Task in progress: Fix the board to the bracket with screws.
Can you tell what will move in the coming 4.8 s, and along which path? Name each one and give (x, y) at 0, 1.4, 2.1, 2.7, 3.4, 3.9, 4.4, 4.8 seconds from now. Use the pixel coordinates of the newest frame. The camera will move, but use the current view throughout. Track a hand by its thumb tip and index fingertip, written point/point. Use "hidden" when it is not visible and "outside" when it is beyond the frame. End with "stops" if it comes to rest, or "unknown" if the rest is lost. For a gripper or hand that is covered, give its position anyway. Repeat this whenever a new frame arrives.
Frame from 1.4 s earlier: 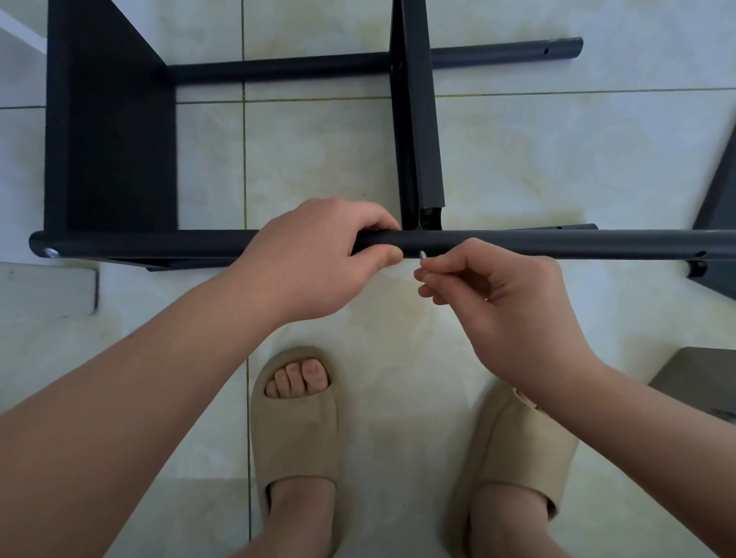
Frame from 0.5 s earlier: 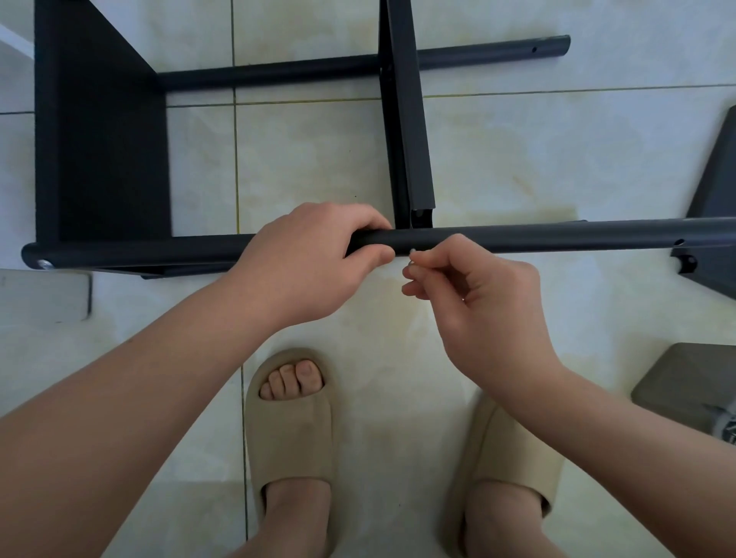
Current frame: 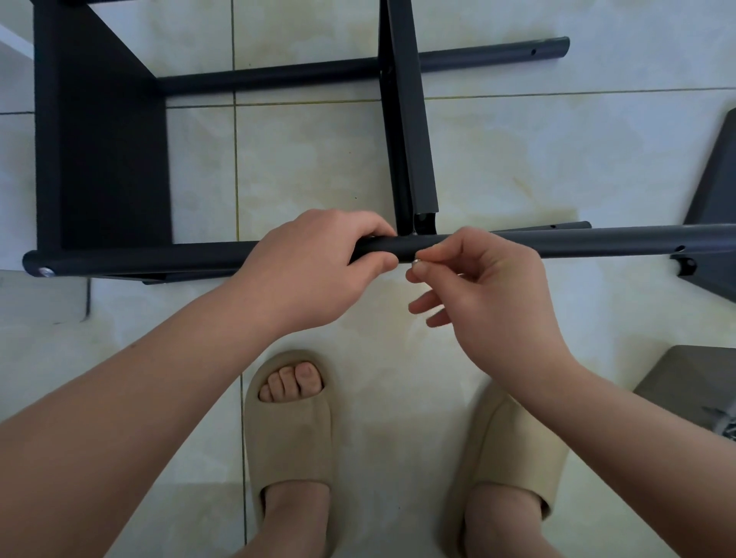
black metal shelf rack: (408, 124) (404, 117) (402, 111) stops
silver screw: (414, 263) (424, 253) (422, 235) stops
left hand: (394, 250)/(400, 249) (428, 176)/(415, 192) (428, 176)/(413, 209) (416, 153)/(388, 172) outside outside/(708, 364) (732, 404)/(711, 407) (734, 403)/(724, 412)
right hand: (426, 268)/(423, 271) (430, 239)/(453, 232) (424, 222)/(445, 214) (426, 253)/(447, 207) outside outside outside outside/(730, 435)

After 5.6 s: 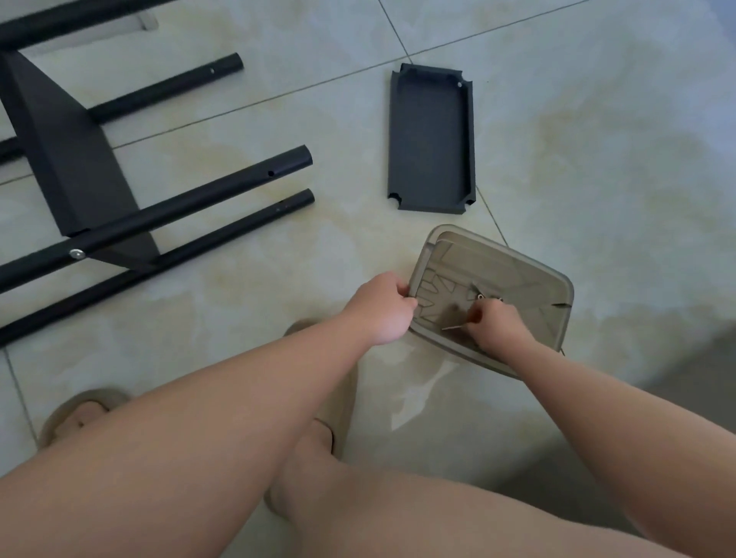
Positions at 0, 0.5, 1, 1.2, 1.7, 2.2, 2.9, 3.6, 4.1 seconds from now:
black metal shelf rack: (63, 161) (63, 161) (63, 161) (63, 161) (63, 161) (66, 155) (77, 157) (106, 191) (103, 189)
small metal nut: hidden hidden hidden (474, 276) (210, 176) hidden hidden hidden hidden
left hand: (413, 298)/(413, 303) (411, 297)/(409, 298) (412, 297)/(410, 295) (399, 287)/(391, 288) (150, 150)/(203, 205) outside/(32, 181) (67, 193)/(56, 219) (88, 240)/(56, 277) (55, 267)/(85, 275)
right hand: (468, 325)/(468, 323) (476, 298)/(477, 297) (484, 297)/(477, 297) (477, 276)/(473, 275) (223, 186)/(205, 174) (59, 203)/(60, 187) (35, 243)/(124, 233) (82, 295)/(153, 278) (78, 289)/(70, 220)

